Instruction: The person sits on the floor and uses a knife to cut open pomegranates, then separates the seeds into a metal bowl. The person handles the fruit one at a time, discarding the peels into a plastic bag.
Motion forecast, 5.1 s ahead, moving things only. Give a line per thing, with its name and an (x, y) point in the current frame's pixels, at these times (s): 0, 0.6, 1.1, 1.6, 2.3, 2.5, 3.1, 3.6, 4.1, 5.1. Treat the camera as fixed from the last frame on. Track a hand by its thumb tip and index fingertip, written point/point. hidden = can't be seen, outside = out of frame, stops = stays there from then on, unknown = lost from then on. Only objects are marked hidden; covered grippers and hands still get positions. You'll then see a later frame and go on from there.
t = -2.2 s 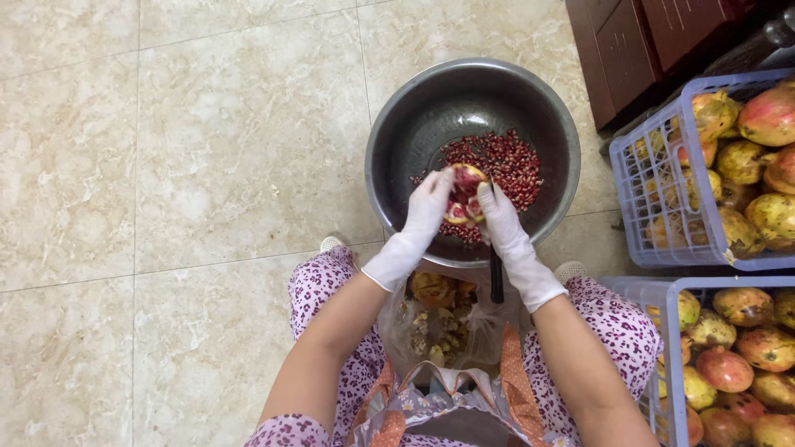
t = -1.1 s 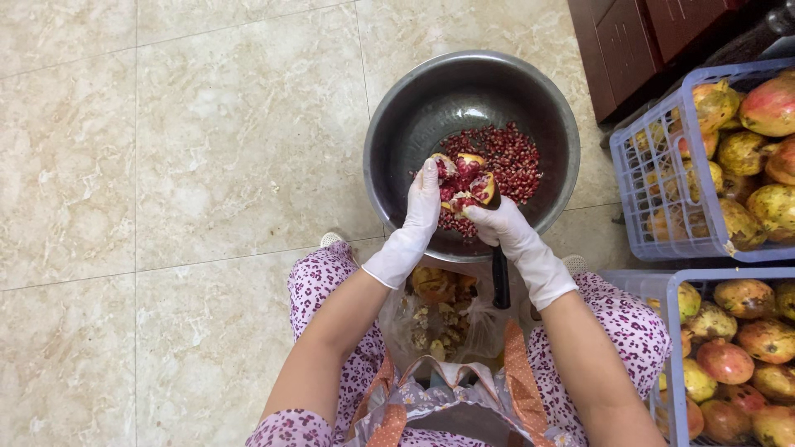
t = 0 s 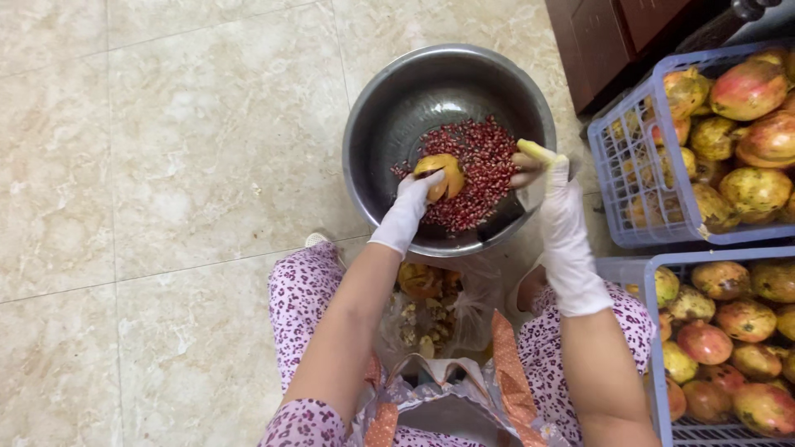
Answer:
split pomegranate: (439, 176) (455, 178) (450, 176) (452, 174) (452, 176) (455, 173) (450, 178) (442, 181) (442, 193) (453, 182)
black-handled knife: (524, 209) (495, 191) (480, 200) (488, 199) (469, 209) (481, 193) (469, 197) (466, 204) (455, 214) (480, 199)
left hand: (443, 171)/(441, 165) (445, 179)/(458, 175) (444, 174)/(455, 171) (445, 174)/(456, 173) (449, 181)/(458, 177) (448, 175)/(453, 174) (443, 169)/(454, 166) (433, 176)/(442, 176) (439, 178)/(453, 175) (437, 178)/(449, 174)
right hand: (549, 158)/(523, 148) (492, 214)/(502, 182) (489, 220)/(483, 212) (478, 226)/(474, 217) (473, 229)/(468, 227) (482, 215)/(480, 214) (475, 212)/(471, 214) (465, 222)/(460, 228) (458, 232)/(455, 233) (468, 229)/(465, 234)

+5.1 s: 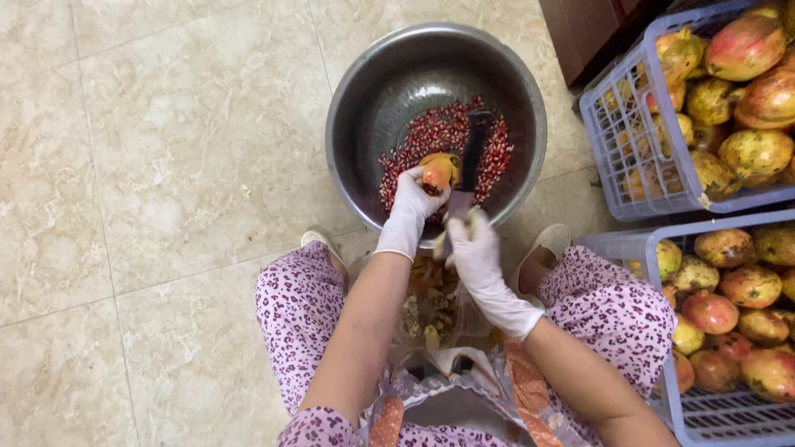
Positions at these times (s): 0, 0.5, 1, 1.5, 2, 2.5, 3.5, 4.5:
black-handled knife: (463, 191) (467, 187) (460, 198) (443, 199) (476, 186) (459, 190) (474, 179) (468, 176)
left hand: (422, 170)/(434, 164) (430, 177)/(440, 166) (440, 168)/(439, 164) (415, 158)/(434, 148) (418, 165)/(435, 162) (428, 159)/(442, 153) (414, 159)/(424, 161) (424, 157)/(434, 163)
right hand: (454, 223)/(451, 228) (453, 224)/(446, 229) (465, 216)/(455, 222) (452, 219)/(447, 231) (462, 218)/(455, 220) (459, 220)/(446, 225) (458, 218)/(452, 223) (468, 212)/(460, 219)

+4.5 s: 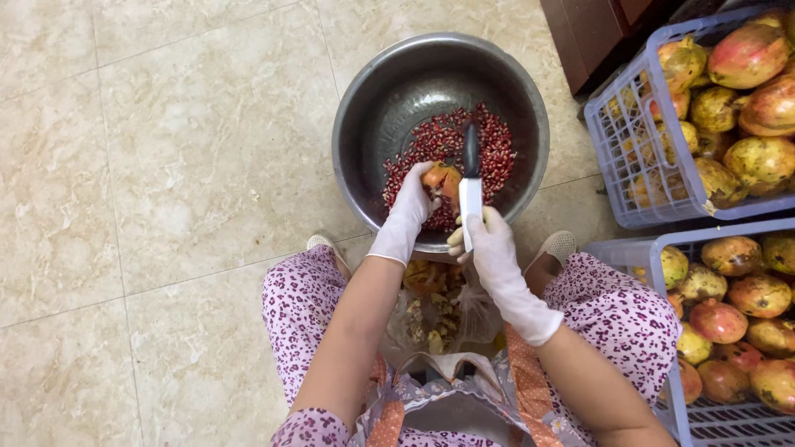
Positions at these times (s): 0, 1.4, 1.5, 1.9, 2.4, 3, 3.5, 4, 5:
black-handled knife: (471, 180) (459, 193) (493, 187) (448, 198) (446, 203) (454, 193) (444, 204) (460, 190) (467, 175)
left hand: (428, 162)/(437, 167) (407, 159)/(430, 158) (403, 161)/(427, 160) (416, 170)/(433, 160) (413, 167)/(423, 158) (420, 173)/(428, 164) (417, 165)/(429, 159) (429, 166)/(438, 162) (420, 173)/(431, 164)
right hand: (471, 216)/(463, 222) (468, 220)/(456, 230) (466, 224)/(456, 231) (453, 230)/(445, 236) (456, 230)/(448, 238) (465, 224)/(455, 236) (449, 234)/(442, 247) (470, 216)/(459, 230) (464, 225)/(452, 234)

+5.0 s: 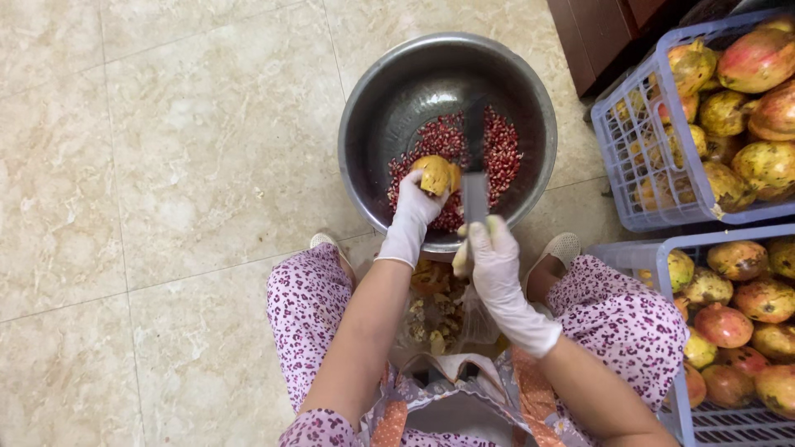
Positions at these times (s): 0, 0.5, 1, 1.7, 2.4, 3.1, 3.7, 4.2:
split pomegranate: (434, 175) (439, 173) (441, 174) (450, 164) (454, 181) (432, 165) (435, 163) (446, 183)
black-handled knife: (475, 174) (451, 200) (451, 202) (482, 189) (529, 143) (534, 166) (532, 147) (554, 229)
left hand: (425, 171)/(437, 163) (424, 165)/(434, 156) (427, 168)/(438, 158) (427, 179)/(423, 165) (433, 182)/(446, 152) (419, 170)/(418, 153) (423, 179)/(426, 158) (447, 190)/(456, 178)
right hand: (470, 225)/(458, 233) (461, 231)/(452, 240) (462, 231)/(454, 242) (490, 215)/(479, 221) (512, 201)/(506, 202) (486, 217)/(475, 225) (506, 194)/(498, 202) (493, 195)/(498, 186)

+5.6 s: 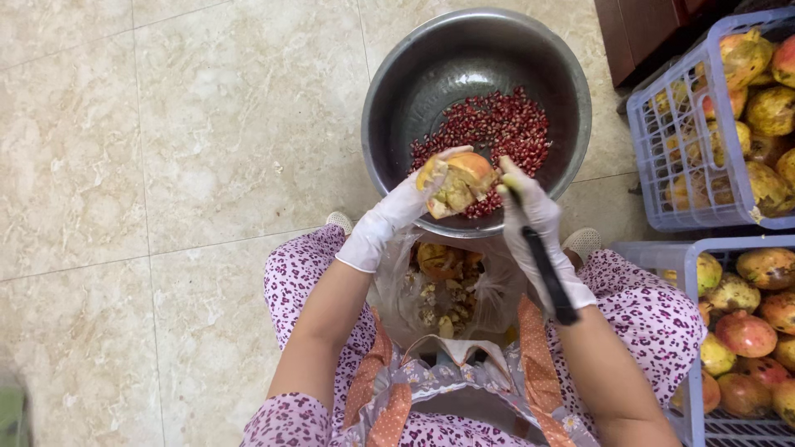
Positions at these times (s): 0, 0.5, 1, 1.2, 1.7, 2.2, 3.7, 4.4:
split pomegranate: (456, 183) (432, 178) (451, 182) (453, 181) (454, 180) (439, 184) (468, 326) (468, 326)
black-handled knife: (529, 236) (583, 219) (513, 237) (512, 233) (542, 215) (557, 193) (589, 227) (579, 233)
left hand: (440, 172)/(464, 154) (411, 159)/(453, 149) (431, 167)/(451, 154) (433, 169)/(456, 162) (434, 167)/(456, 164) (430, 181)/(433, 167) (443, 167)/(444, 163) (444, 168)/(448, 157)
right hand: (496, 187)/(502, 177) (517, 185)/(518, 178) (469, 210)/(475, 198) (472, 204)/(478, 193) (483, 200)/(486, 195) (514, 179)/(518, 175) (599, 183)/(589, 156) (583, 192)/(571, 163)

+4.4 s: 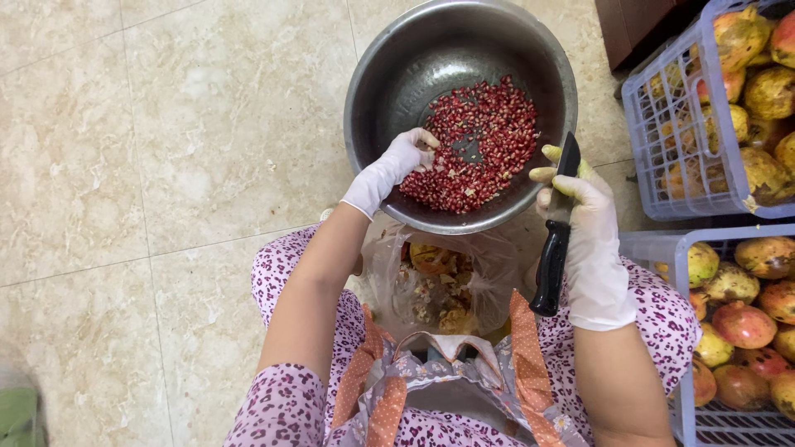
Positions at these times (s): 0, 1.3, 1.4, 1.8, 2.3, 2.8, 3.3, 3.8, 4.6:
black-handled knife: (559, 223) (550, 223) (540, 221) (488, 241) (492, 237) (493, 238) (507, 234) (547, 223) (564, 223)
left hand: (431, 160)/(435, 149) (442, 164)/(461, 149) (443, 168)/(464, 150) (442, 166)/(460, 149) (444, 167)/(461, 162) (449, 165)/(466, 161) (439, 165)/(453, 155) (453, 167)/(452, 163) (464, 194)/(469, 191)
right hand: (561, 180)/(550, 151) (552, 179)/(542, 148) (534, 180)/(531, 148) (467, 219)/(462, 164) (472, 205)/(462, 167) (467, 188)/(466, 158) (491, 174)/(497, 152) (568, 160)/(550, 137) (592, 154)/(557, 140)

